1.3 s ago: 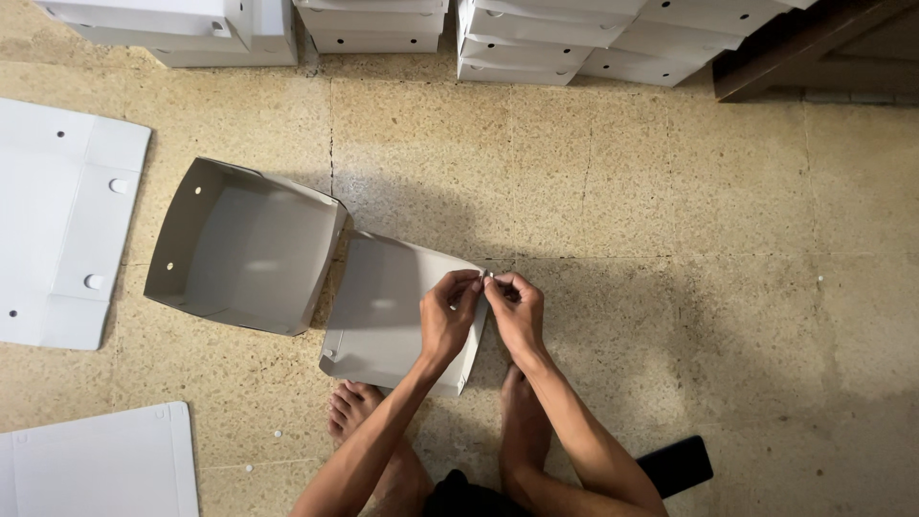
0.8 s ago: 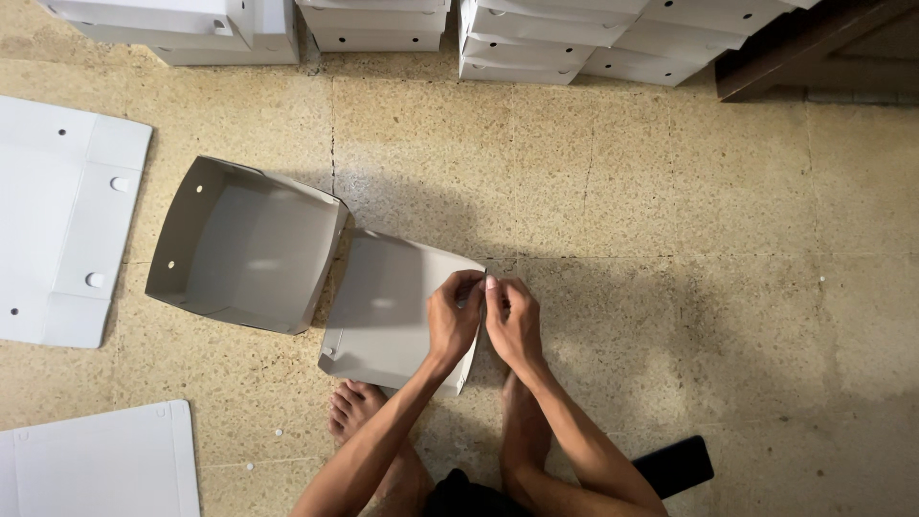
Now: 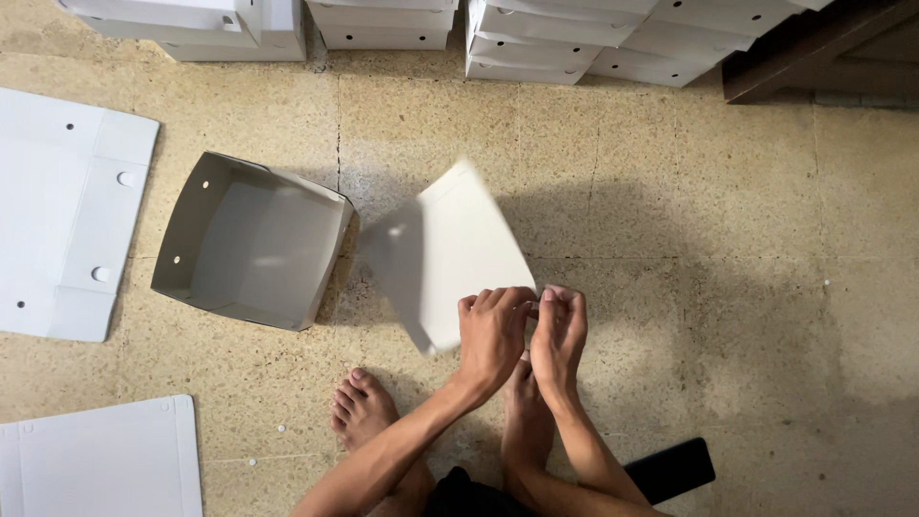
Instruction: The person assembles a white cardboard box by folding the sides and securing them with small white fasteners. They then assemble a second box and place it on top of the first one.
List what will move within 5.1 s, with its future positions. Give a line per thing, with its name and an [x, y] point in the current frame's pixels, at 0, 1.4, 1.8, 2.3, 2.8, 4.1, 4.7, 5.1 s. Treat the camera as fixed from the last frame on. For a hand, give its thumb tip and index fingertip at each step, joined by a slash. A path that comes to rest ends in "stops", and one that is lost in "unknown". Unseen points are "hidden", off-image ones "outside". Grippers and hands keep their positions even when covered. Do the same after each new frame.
shallow white cardboard box lid: [445, 258] [413, 268] [415, 249] [401, 262] [396, 265] [374, 261] stops
left hand: [527, 305]/[535, 301] [391, 359]/[397, 362] [372, 343]/[391, 318] [475, 313]/[468, 322] [462, 326]/[458, 329] [437, 322]/[438, 324] [434, 319]/[434, 318] [438, 318]/[438, 316]
right hand: [545, 290]/[544, 290] [497, 269]/[504, 265] [498, 280]/[500, 271] [476, 307]/[480, 308] [466, 315]/[465, 328] [442, 321]/[442, 327] stops

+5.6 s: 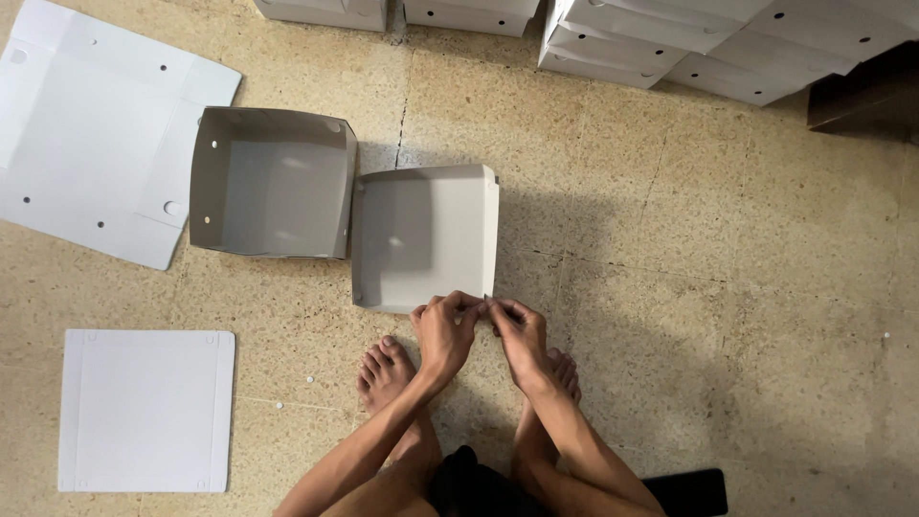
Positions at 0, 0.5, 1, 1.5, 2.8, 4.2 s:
shallow white cardboard box lid: [425, 238] [425, 239] [418, 234] [415, 236] [423, 247] [426, 268]
left hand: [482, 307]/[482, 306] [483, 303]/[480, 303] [477, 294]/[478, 293] [472, 302]/[476, 293] [471, 291]/[470, 295] [499, 205]/[490, 208]
right hand: [486, 295]/[480, 301] [481, 303]/[480, 311] [484, 302]/[479, 299] [479, 312]/[476, 308] [477, 316]/[490, 325] [485, 324]/[493, 341]

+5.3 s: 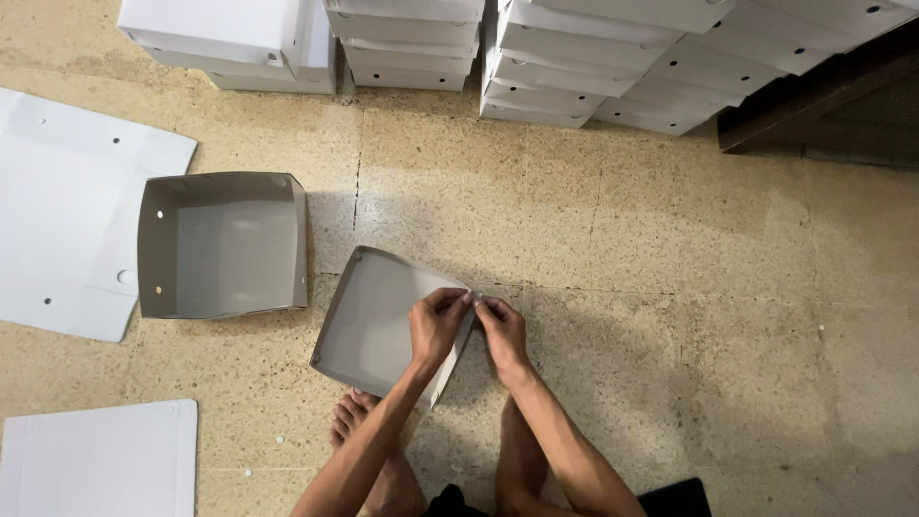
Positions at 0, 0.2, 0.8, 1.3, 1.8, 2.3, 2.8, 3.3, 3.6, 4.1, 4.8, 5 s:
shallow white cardboard box lid: [392, 325] [392, 325] [389, 323] [385, 322] [385, 322] [384, 323] [383, 322] [384, 323] [382, 322] [383, 320] [389, 299] [380, 296]
left hand: [469, 297]/[469, 292] [472, 295]/[471, 287] [470, 295]/[471, 289] [465, 301]/[467, 293] [461, 303]/[464, 297] [459, 302]/[466, 298] [465, 302]/[465, 300] [462, 304]/[465, 302] [456, 302]/[464, 297] [462, 310]/[469, 299] [466, 313]/[463, 318] [454, 314]/[451, 319]
right hand: [474, 299]/[470, 301] [471, 296]/[468, 297] [467, 296]/[466, 298] [466, 299]/[465, 300] [466, 299]/[465, 304] [466, 301]/[465, 304] [466, 301]/[465, 304] [468, 301]/[466, 303] [473, 301]/[463, 300] [464, 314]/[454, 295] [515, 310]/[500, 306] [515, 312]/[498, 307]

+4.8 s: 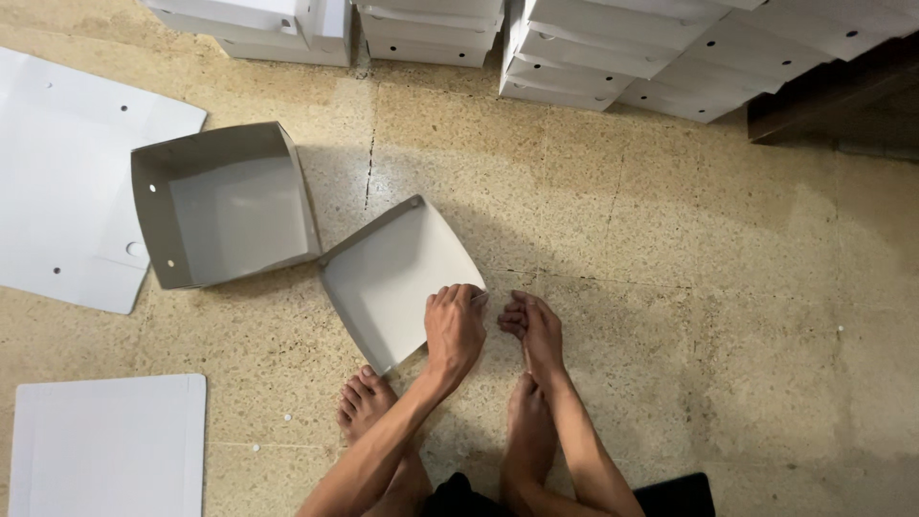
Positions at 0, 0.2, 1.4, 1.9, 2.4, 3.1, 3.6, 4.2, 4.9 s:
shallow white cardboard box lid: [402, 283] [394, 280] [252, 285] [193, 191] [206, 189] [262, 273] [276, 295] [287, 334] [283, 328]
deep cardboard box base with holes: [225, 205] [225, 205] [183, 199] [202, 208] [215, 206] [257, 278] hidden hidden hidden
left hand: [479, 300]/[477, 305] [470, 301]/[466, 306] [127, 262]/[174, 250] [127, 212]/[113, 200] [124, 210]/[116, 199] [198, 300]/[191, 286] [199, 248]/[201, 247] [210, 289]/[219, 290] [207, 290]/[210, 290]
right hand: [529, 298]/[513, 294] [529, 300]/[511, 295] [298, 250]/[310, 225] [264, 190]/[283, 178] [265, 185]/[287, 169] [324, 253]/[340, 251] [292, 214]/[306, 209] [296, 250]/[311, 255] [291, 258]/[325, 249]

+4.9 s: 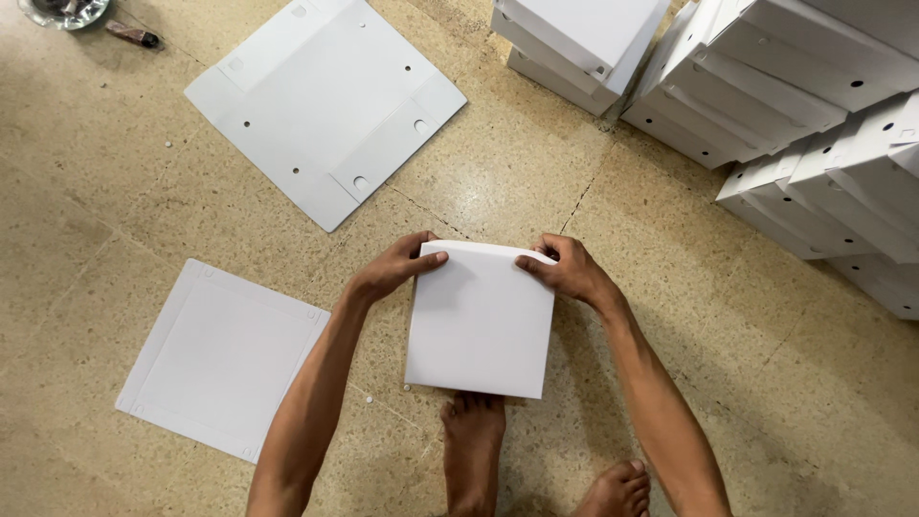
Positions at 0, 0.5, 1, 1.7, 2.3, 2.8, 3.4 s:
left hand: [448, 258]/[440, 256] [451, 258]/[440, 235] [485, 282]/[430, 230] [485, 282]/[432, 227] [480, 278]/[449, 235] [479, 274]/[444, 228] [462, 318]/[405, 279]
right hand: [515, 263]/[542, 268] [525, 263]/[543, 264] [529, 255]/[549, 262] [538, 256]/[551, 261] [541, 267]/[563, 275] [542, 259]/[557, 250] [534, 314]/[585, 292]

